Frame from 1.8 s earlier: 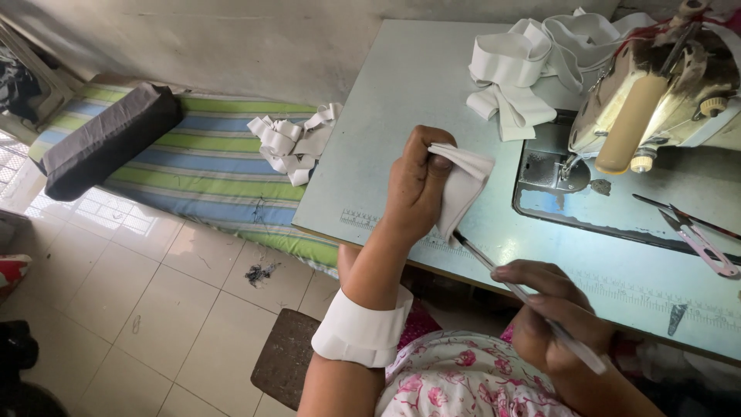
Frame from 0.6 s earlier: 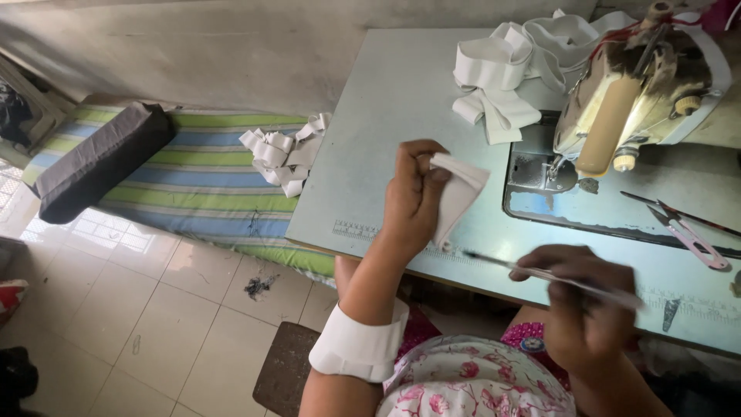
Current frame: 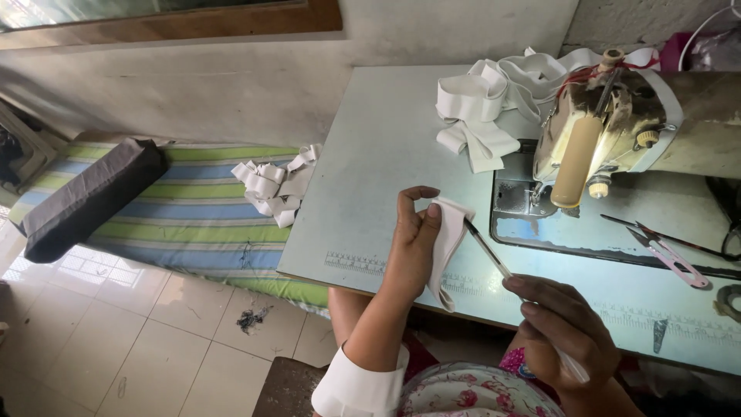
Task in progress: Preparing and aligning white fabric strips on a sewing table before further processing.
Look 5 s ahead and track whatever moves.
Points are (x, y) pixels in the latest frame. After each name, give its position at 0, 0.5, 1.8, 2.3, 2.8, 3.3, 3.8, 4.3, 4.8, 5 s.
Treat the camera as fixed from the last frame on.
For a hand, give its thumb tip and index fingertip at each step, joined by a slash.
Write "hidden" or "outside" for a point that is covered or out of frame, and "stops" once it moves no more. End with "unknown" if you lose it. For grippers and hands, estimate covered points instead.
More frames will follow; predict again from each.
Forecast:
clear ballpoint pen: (524, 298) (493, 302) (520, 252) (534, 277) (529, 290) (569, 293) (613, 298) (592, 287) (568, 276) (569, 276)
white elastic loop: (448, 243) (457, 254) (446, 113) stops
white elastic loop: hidden hidden (473, 265) (488, 277) (491, 282) (445, 222) (476, 233) (462, 275) (491, 270) (492, 269)
left hand: (435, 206)/(436, 199) (444, 212)/(439, 201) (489, 196)/(505, 208) (488, 261)/(475, 237) (491, 261)/(485, 246) (354, 169)/(347, 165) (365, 204)/(369, 192) (424, 187)/(429, 179) (473, 244)/(490, 248) (475, 247)/(492, 253)
right hand: (524, 321)/(532, 308) (481, 328)/(486, 321) (500, 245)/(507, 244) (498, 274)/(508, 275) (508, 280)/(507, 263) (539, 288)/(545, 271) (590, 265)/(608, 250) (522, 378)/(499, 363) (507, 249)/(517, 241) (508, 248)/(519, 242)

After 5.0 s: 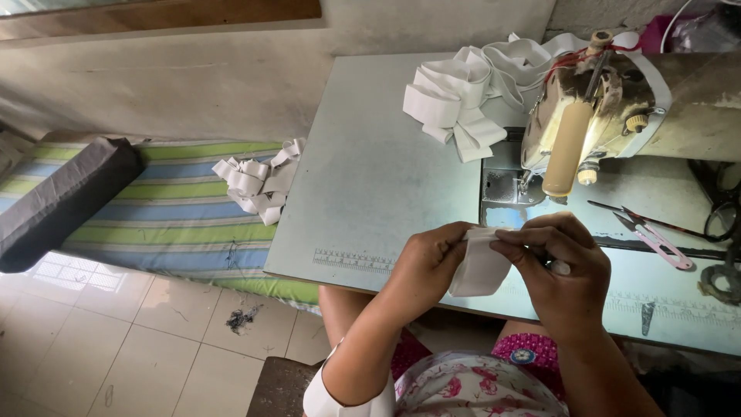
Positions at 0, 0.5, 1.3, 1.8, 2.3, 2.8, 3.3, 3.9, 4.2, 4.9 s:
clear ballpoint pen: (558, 266) (449, 298) (498, 338) (491, 305) (540, 328) (521, 330) (490, 278) (497, 281) (533, 298) (500, 295)
white elastic loop: (482, 262) (427, 234) (391, 206) (416, 232) (396, 220) (409, 227) (438, 225) (447, 222) (424, 206) (462, 239)
left hand: (463, 241)/(481, 246) (402, 203)/(410, 203) (379, 170)/(388, 167) (412, 202)/(418, 198) (388, 185)/(396, 184) (396, 190)/(405, 188) (421, 204)/(430, 194) (424, 203)/(431, 198) (407, 189)/(410, 181) (443, 203)/(440, 186)
right hand: (497, 241)/(508, 234) (455, 291)/(450, 277) (497, 358)/(504, 344) (477, 301)/(482, 298) (540, 333)/(536, 326) (527, 340)/(530, 332) (475, 275)/(478, 274) (481, 276)/(484, 272) (530, 300)/(526, 291) (483, 287)/(483, 282)

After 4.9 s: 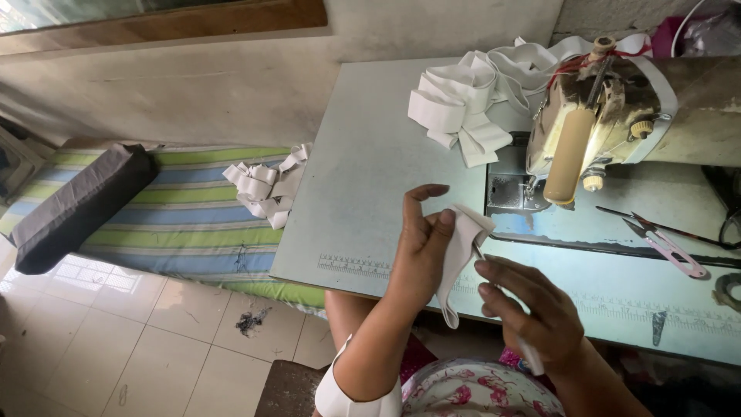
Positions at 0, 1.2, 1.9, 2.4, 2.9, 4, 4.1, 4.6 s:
clear ballpoint pen: (506, 305) (491, 270) (524, 241) (522, 268) hidden hidden hidden hidden
white elastic loop: (461, 253) (507, 58) stops
white elastic loop: (357, 402) (357, 402) (463, 282) (474, 296) (481, 321) (517, 290) (488, 303) (496, 277)
left hand: (448, 211)/(445, 194) (434, 30)/(423, 19) (458, 229)/(466, 196) (456, 261)/(449, 249) (473, 251)/(466, 254) (398, 216)/(411, 214) (406, 202)/(423, 203) (482, 249)/(498, 238)
right hand: (489, 296)/(488, 291) (483, 279)/(475, 277) (503, 251)/(509, 251) (489, 280)/(489, 271) (478, 276)/(487, 272) (640, 349)/(625, 340) (599, 383)/(571, 385) (514, 253)/(525, 243)

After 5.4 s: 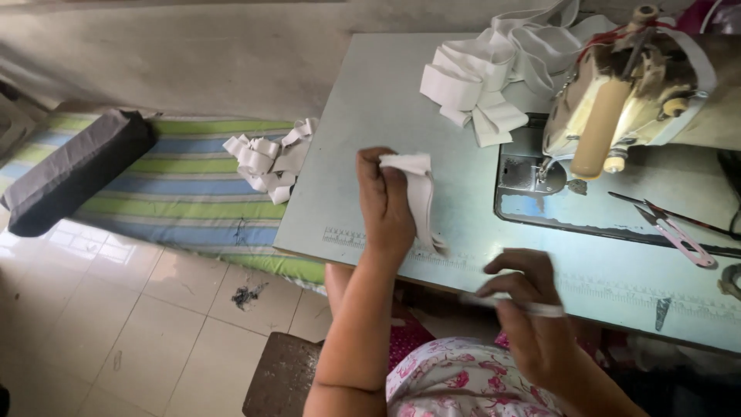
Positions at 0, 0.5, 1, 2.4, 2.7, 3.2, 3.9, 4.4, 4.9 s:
clear ballpoint pen: (515, 305) (492, 324) (479, 284) (499, 289) (516, 289) (526, 283) (559, 291) (526, 302) (547, 270)
white elastic loop: (417, 197) (437, 193) (458, 202) (470, 215) (474, 217) (476, 220) (475, 230) (491, 247) (476, 227)
left hand: (388, 168)/(396, 162) (413, 158)/(419, 151) (431, 173)/(436, 164) (441, 186)/(445, 177) (448, 190)/(451, 183) (448, 190)/(453, 182) (466, 182)/(465, 174) (481, 195)/(473, 182) (472, 183)/(480, 177)
right hand: (499, 294)/(482, 292) (491, 336)/(500, 331) (467, 277)/(470, 271) (489, 280)/(492, 276) (505, 282)/(508, 274) (522, 279)/(524, 276) (536, 297)/(551, 284) (508, 302)/(514, 293) (530, 303)/(537, 300)

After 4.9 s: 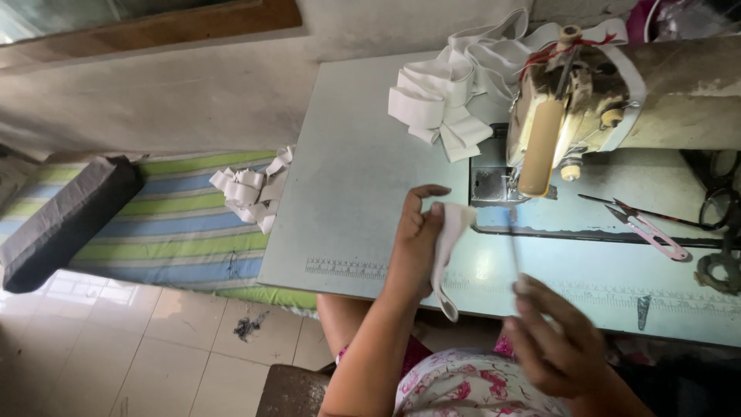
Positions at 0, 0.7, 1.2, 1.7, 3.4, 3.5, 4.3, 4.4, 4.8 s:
clear ballpoint pen: (519, 284) (513, 267) (614, 202) hidden hidden hidden hidden hidden hidden
white elastic loop: (449, 246) (475, 265) (462, 77) hidden hidden hidden hidden hidden hidden
white fabric strip: hidden hidden hidden hidden outside (740, 368) (478, 271) (478, 273) (490, 272)
left hand: (439, 203)/(447, 196) (450, 211)/(453, 213) (472, 75)/(464, 46) (488, 110)/(483, 74) (681, 378)/(689, 316) outside (501, 289)/(505, 286) (504, 290)/(506, 286) (513, 293)/(519, 286)
right hand: (507, 319)/(512, 316) (504, 266)/(512, 266) (623, 221)/(629, 197) (697, 45)/(692, 55) outside outside outside outside outside

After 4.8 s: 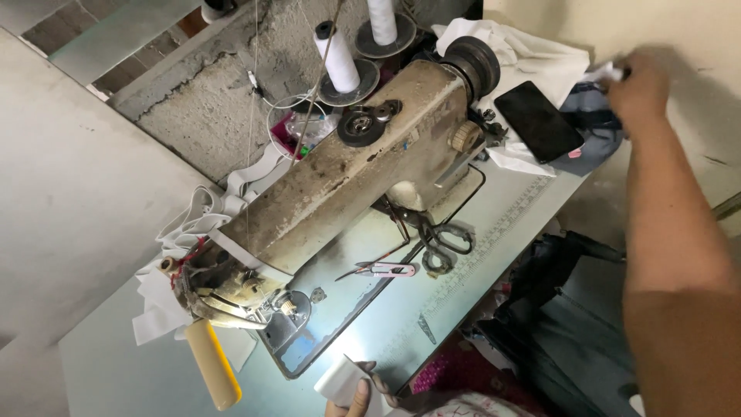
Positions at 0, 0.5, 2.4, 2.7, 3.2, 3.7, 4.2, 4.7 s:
white fabric strip: (342, 381) (369, 386) hidden hidden hidden (345, 397) (367, 388) (348, 340)
white fabric strip: (606, 73) (578, 119) hidden hidden hidden (378, 416) (334, 392) outside
black smartphone with cloth bundle: (538, 122) (538, 122) (528, 119) (529, 112) (562, 57) (549, 106) hidden hidden
left hand: (367, 381)/(371, 365) (370, 374)/(387, 348) unknown
right hand: (604, 79)/(615, 69) (570, 153)/(546, 140) (511, 122)/(543, 83) (517, 112)/(541, 76) (535, 54)/(558, 46) (540, 101)/(560, 63) (352, 362)/(342, 345) (337, 290)/(336, 269)

